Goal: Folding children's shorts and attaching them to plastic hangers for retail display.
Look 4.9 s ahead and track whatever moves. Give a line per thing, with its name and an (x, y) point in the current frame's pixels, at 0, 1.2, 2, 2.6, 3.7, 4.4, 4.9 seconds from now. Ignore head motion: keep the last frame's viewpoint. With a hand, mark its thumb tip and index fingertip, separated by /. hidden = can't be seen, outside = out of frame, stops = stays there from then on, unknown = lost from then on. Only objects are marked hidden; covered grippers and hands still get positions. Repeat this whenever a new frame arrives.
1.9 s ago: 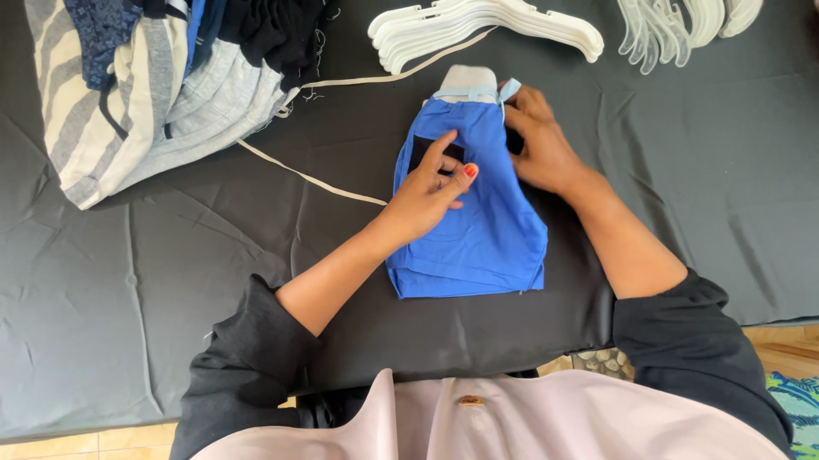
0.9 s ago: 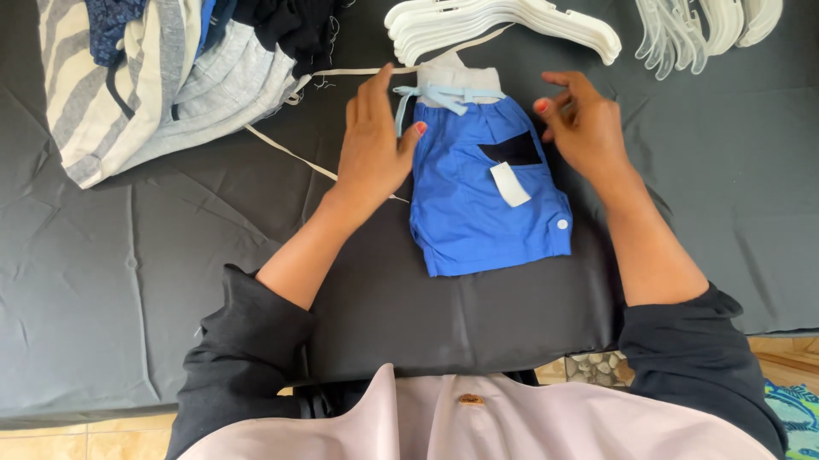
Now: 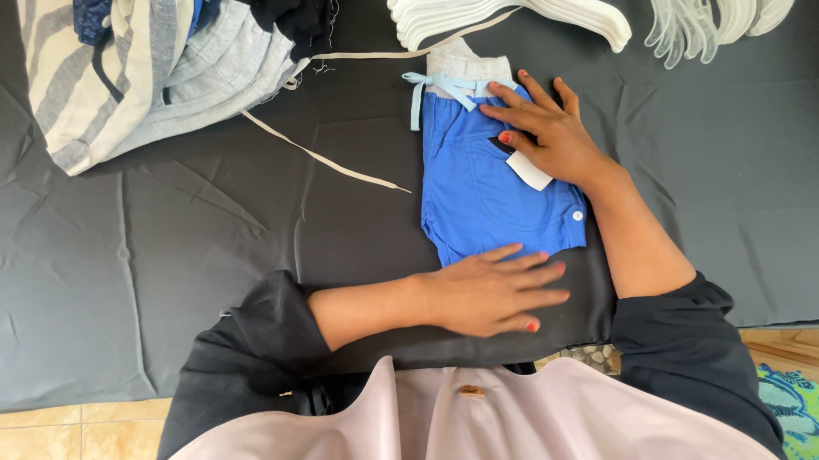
blue children's shorts: (494, 172) (498, 171) (535, 225) (515, 169) (482, 178) (494, 172) (483, 178)
left hand: (536, 326)/(565, 297) (426, 98)/(464, 52) (464, 198)/(505, 139) (403, 117)/(433, 87) (433, 84)/(432, 66) (436, 74)/(452, 58) (430, 75)/(446, 60)
right hand: (507, 134)/(484, 108) (516, 117)/(533, 102) (639, 147)/(620, 110) (646, 89)/(628, 99) (509, 159)/(499, 101) (577, 2)/outside unknown

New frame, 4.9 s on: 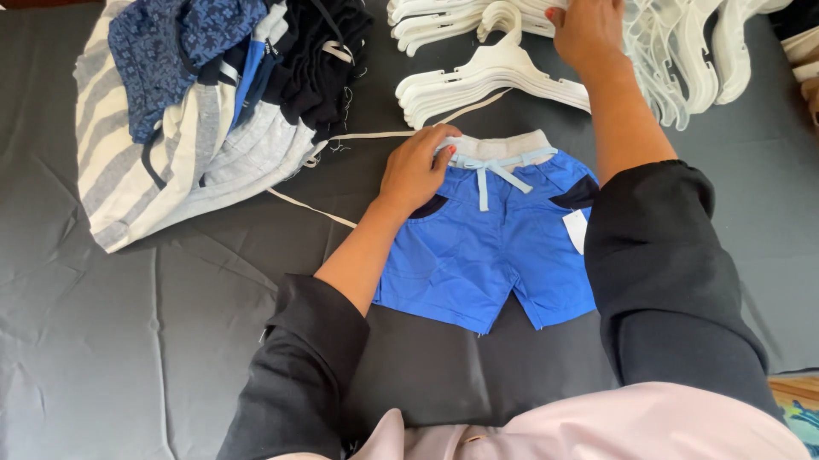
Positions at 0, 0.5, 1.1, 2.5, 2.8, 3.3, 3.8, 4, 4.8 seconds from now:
blue children's shorts: (496, 233) (495, 233) (498, 227) (508, 236) (510, 244) (511, 232) (509, 223) stops
white plastic hanger: hidden hidden (616, 49) (575, 102) (546, 115) (560, 110) (555, 112) (545, 117) (558, 106)
left hand: (446, 150)/(458, 138) (446, 149)/(457, 140) (454, 151)/(455, 146) (480, 170)/(476, 181) (469, 160)/(466, 165) (464, 147)/(462, 149) (453, 159)/(448, 152) (455, 152)/(456, 149) (429, 178)/(423, 167)

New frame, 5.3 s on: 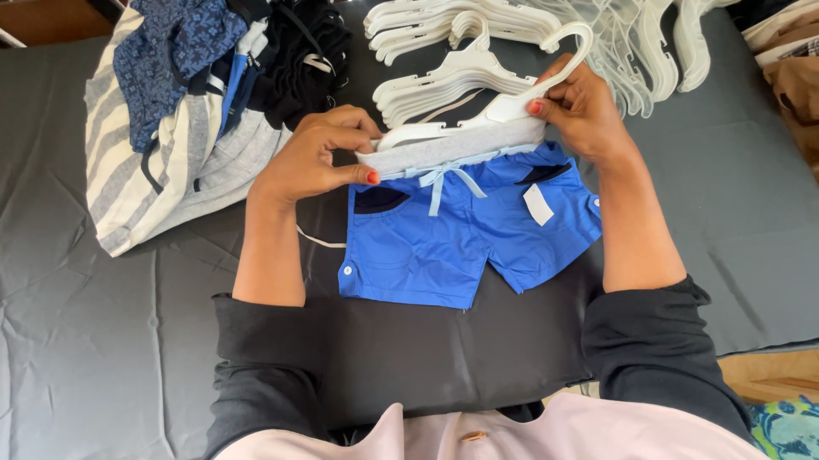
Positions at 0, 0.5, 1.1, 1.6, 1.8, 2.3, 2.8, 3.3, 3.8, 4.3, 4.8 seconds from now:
blue children's shorts: (468, 215) (469, 218) (470, 217) (458, 198) (463, 188) (452, 158) (453, 167) (488, 149) (500, 139) (505, 141) (569, 174)
white plastic hanger: (509, 107) (489, 130) (483, 131) (455, 101) (458, 90) (449, 45) (462, 70) (529, 40) (556, 26) (580, 26) (686, 71)
left hand: (385, 178)/(369, 169) (413, 146)/(396, 153) (435, 167)/(427, 147) (400, 123)/(403, 117) (397, 120)/(408, 99) (365, 102)/(366, 93) (381, 117)/(383, 111) (379, 156)/(385, 144) (372, 149)/(386, 146) (383, 133)/(387, 136) (425, 173)/(428, 160)
right hand: (530, 104)/(542, 86) (507, 119)/(512, 111) (493, 115)/(502, 107) (521, 142)/(537, 141) (531, 130)/(559, 130) (554, 134)/(552, 105) (519, 126)/(529, 69) (559, 90)/(578, 82) (588, 66)/(609, 75) (607, 86)/(612, 75) (691, 149)/(703, 116)

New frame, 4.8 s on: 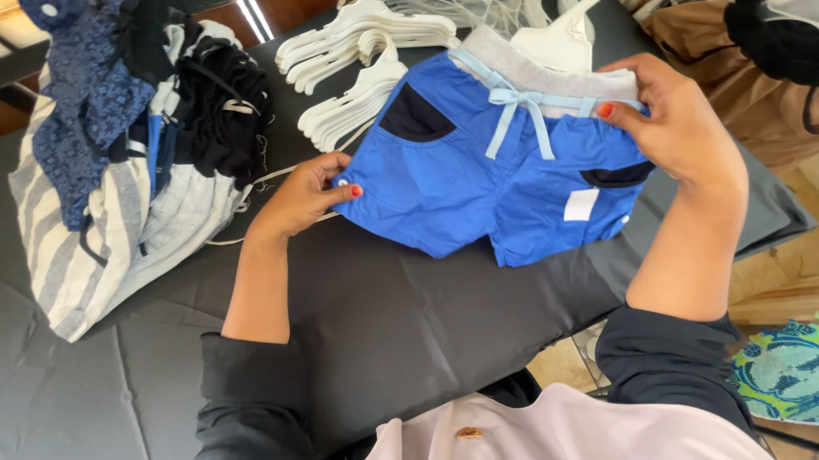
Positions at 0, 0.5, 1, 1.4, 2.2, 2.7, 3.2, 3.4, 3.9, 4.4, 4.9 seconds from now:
blue children's shorts: (499, 158) (629, 170) (720, 139) (747, 125) (759, 126) (784, 122) outside outside (817, 123) outside outside
white plastic hanger: (561, 43) (734, 76) outside outside outside stops
left hand: (364, 191)/(365, 178) (419, 208)/(433, 197) (414, 202)/(424, 195) (411, 201)/(423, 194) (414, 200)/(425, 194) (410, 202)/(422, 197) (430, 199)/(444, 199) (513, 201)/(521, 190) (599, 247)/(608, 219) (599, 241)/(609, 214) (602, 240)/(614, 212)
right hand: (597, 109)/(599, 77) (744, 126)/(755, 125) outside outside (812, 112)/outside (732, 133)/(734, 117) (754, 138)/(774, 105) (703, 118)/(731, 85) (728, 108)/(731, 117) (717, 90)/(690, 72) (712, 58)/(720, 74)

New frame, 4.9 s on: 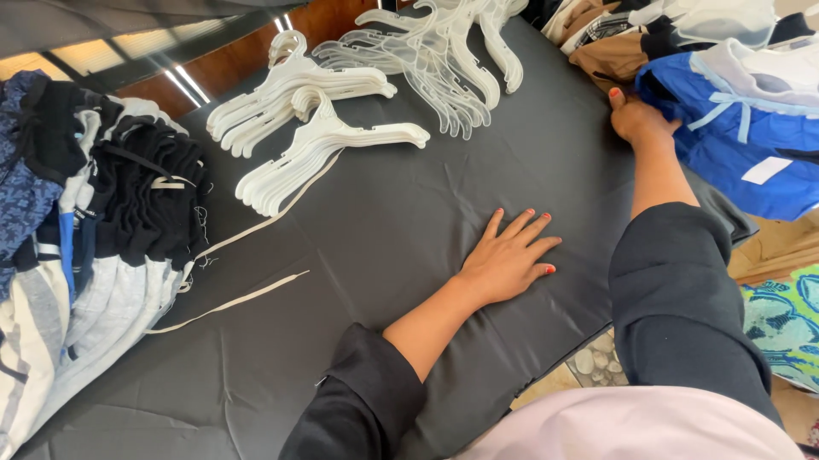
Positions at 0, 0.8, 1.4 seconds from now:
right hand: (616, 85)/(627, 96) (608, 85)/(608, 75) (627, 68)/(633, 88)

